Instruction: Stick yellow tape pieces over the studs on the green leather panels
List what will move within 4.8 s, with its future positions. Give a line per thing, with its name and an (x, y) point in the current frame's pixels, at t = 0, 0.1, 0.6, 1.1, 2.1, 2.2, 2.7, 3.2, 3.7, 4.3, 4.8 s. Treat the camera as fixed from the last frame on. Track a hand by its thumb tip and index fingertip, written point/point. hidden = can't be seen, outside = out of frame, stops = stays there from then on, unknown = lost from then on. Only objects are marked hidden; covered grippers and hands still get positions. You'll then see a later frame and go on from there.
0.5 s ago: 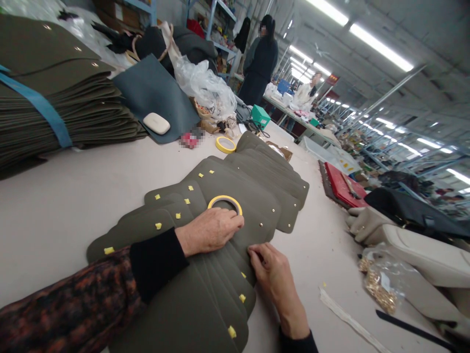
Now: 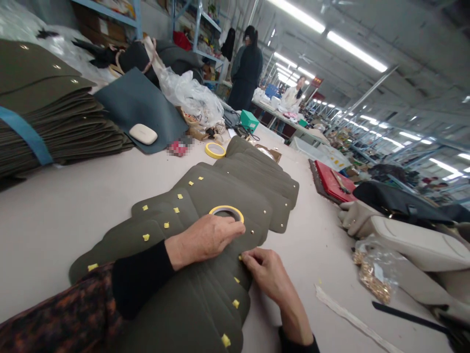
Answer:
yellow tape roll: (226, 217) (234, 224) (239, 225) (235, 218) (224, 217) (224, 217) (230, 212) (227, 220) (228, 218) (227, 221) (225, 232)
small yellow tape piece: hidden hidden hidden (262, 230) (250, 229) (250, 230) (254, 237) stops
left hand: (236, 234)/(241, 237) (245, 239)/(255, 234) (249, 243)/(255, 238) (246, 237)/(245, 242) (234, 237)/(236, 240) (234, 237)/(236, 240) (243, 226)/(245, 227) (236, 241)/(238, 242) (237, 237)/(242, 238) (236, 245)/(237, 245) (236, 255)/(240, 257)
right hand: (246, 253)/(241, 262) (253, 248)/(248, 248) (261, 245)/(254, 245) (259, 231)/(258, 236) (256, 238)/(253, 235) (255, 237)/(251, 235) (251, 241)/(248, 246) (256, 237)/(258, 226) (256, 241)/(252, 234) (258, 240)/(256, 232) (258, 243)/(255, 237)

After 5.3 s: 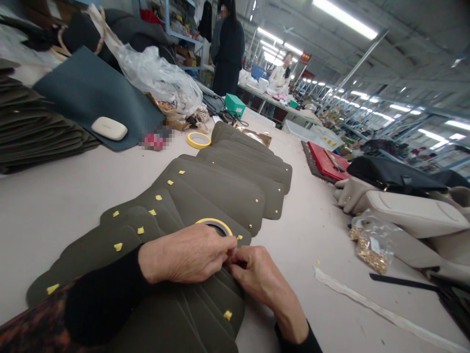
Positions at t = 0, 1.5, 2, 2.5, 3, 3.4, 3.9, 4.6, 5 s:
yellow tape roll: (214, 230) (216, 218) (223, 214) (218, 207) (219, 205) (219, 206) (220, 206) (226, 210) (228, 212)
small yellow tape piece: hidden hidden (256, 225) (249, 225) (254, 223) (255, 223) (253, 223) (243, 245) (243, 245)
left hand: (222, 255)/(225, 260) (233, 231)/(232, 236) (236, 231)/(237, 235) (231, 228)/(231, 229) (233, 224)/(234, 225) (233, 224)/(233, 225) (235, 223)/(235, 226) (241, 228)/(252, 215) (239, 233)/(247, 223)
right hand: (235, 265)/(230, 277) (246, 235)/(241, 236) (256, 223)/(255, 227) (252, 225)/(248, 228) (258, 223)/(255, 224) (264, 221)/(264, 216) (256, 223)/(251, 225) (257, 229)/(252, 223) (249, 232)/(241, 233)

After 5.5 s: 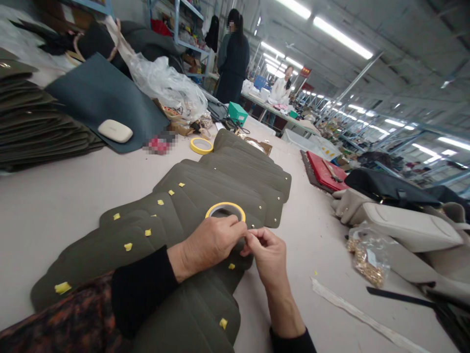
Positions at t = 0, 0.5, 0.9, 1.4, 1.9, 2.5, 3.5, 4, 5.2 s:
small yellow tape piece: (247, 233) (248, 228) (248, 226) (247, 226) (240, 248) stops
left hand: (240, 236)/(238, 241) (233, 239)/(233, 242) (232, 238)/(233, 241) (232, 236)/(234, 238) (239, 236)/(250, 225) (238, 237)/(240, 239) (230, 240)/(233, 243) (231, 233)/(232, 236) (239, 241)/(248, 227)
right hand: (249, 234)/(247, 237) (253, 227)/(251, 230) (255, 226)/(260, 219) (254, 227)/(250, 228) (254, 238)/(249, 233) (251, 242)/(244, 242) (255, 231)/(252, 237) (257, 234)/(253, 235) (248, 241)/(242, 239)

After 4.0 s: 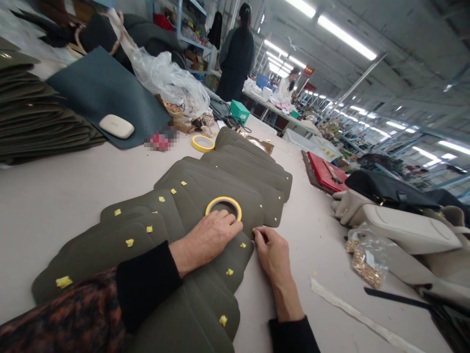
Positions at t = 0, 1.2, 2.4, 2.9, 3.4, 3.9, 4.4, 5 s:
left hand: (232, 232)/(233, 235) (240, 239)/(250, 226) (232, 235)/(233, 239) (229, 234)/(232, 238) (236, 229)/(242, 228) (239, 238)/(249, 228) (240, 230)/(239, 236) (231, 228)/(234, 229)
right hand: (258, 233)/(254, 234) (250, 240)/(243, 238) (253, 227)/(253, 225) (254, 230)/(250, 231) (249, 242)/(245, 245) (249, 239)/(241, 238) (249, 231)/(247, 235) (251, 229)/(249, 232)

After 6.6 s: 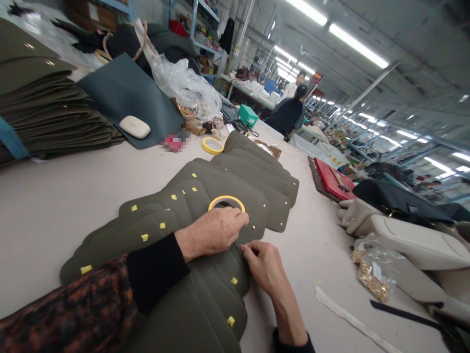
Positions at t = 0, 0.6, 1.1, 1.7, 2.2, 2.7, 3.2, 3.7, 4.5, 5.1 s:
yellow tape roll: (227, 207) (236, 220) (233, 216) (229, 214) (229, 214) (233, 212) (237, 219) (232, 218) (232, 214) (234, 213)
left hand: (236, 228)/(241, 228) (245, 238)/(260, 222) (245, 233)/(245, 238) (238, 236)/(239, 238) (236, 235)/(237, 238) (242, 231)/(243, 234) (248, 239)/(261, 223) (245, 234)/(246, 237) (241, 236)/(242, 238) (240, 233)/(242, 238)
right hand: (244, 245)/(244, 261) (257, 241)/(250, 235) (256, 236)/(252, 238) (253, 234)/(250, 239) (257, 239)/(253, 239) (250, 242)/(249, 249) (258, 241)/(250, 236) (258, 240)/(251, 239) (260, 229)/(257, 231) (264, 235)/(258, 234)

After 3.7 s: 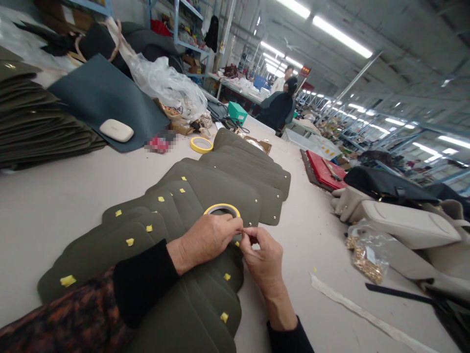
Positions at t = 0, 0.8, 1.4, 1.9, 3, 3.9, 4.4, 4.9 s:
yellow tape roll: (222, 216) (223, 212) (224, 211) (223, 209) (229, 208) (221, 206) (220, 205) (226, 200)
left hand: (235, 230)/(237, 234) (232, 233)/(234, 235) (231, 231)/(234, 235) (235, 229)/(234, 230) (241, 223)/(243, 223) (231, 225)/(232, 228) (227, 224)/(232, 227) (236, 219)/(238, 220)
right hand: (248, 235)/(242, 235) (252, 224)/(249, 227) (256, 231)/(250, 230) (251, 223)/(248, 227) (251, 225)/(245, 225) (249, 221)/(247, 227) (251, 225)/(246, 226) (245, 235)/(242, 241)

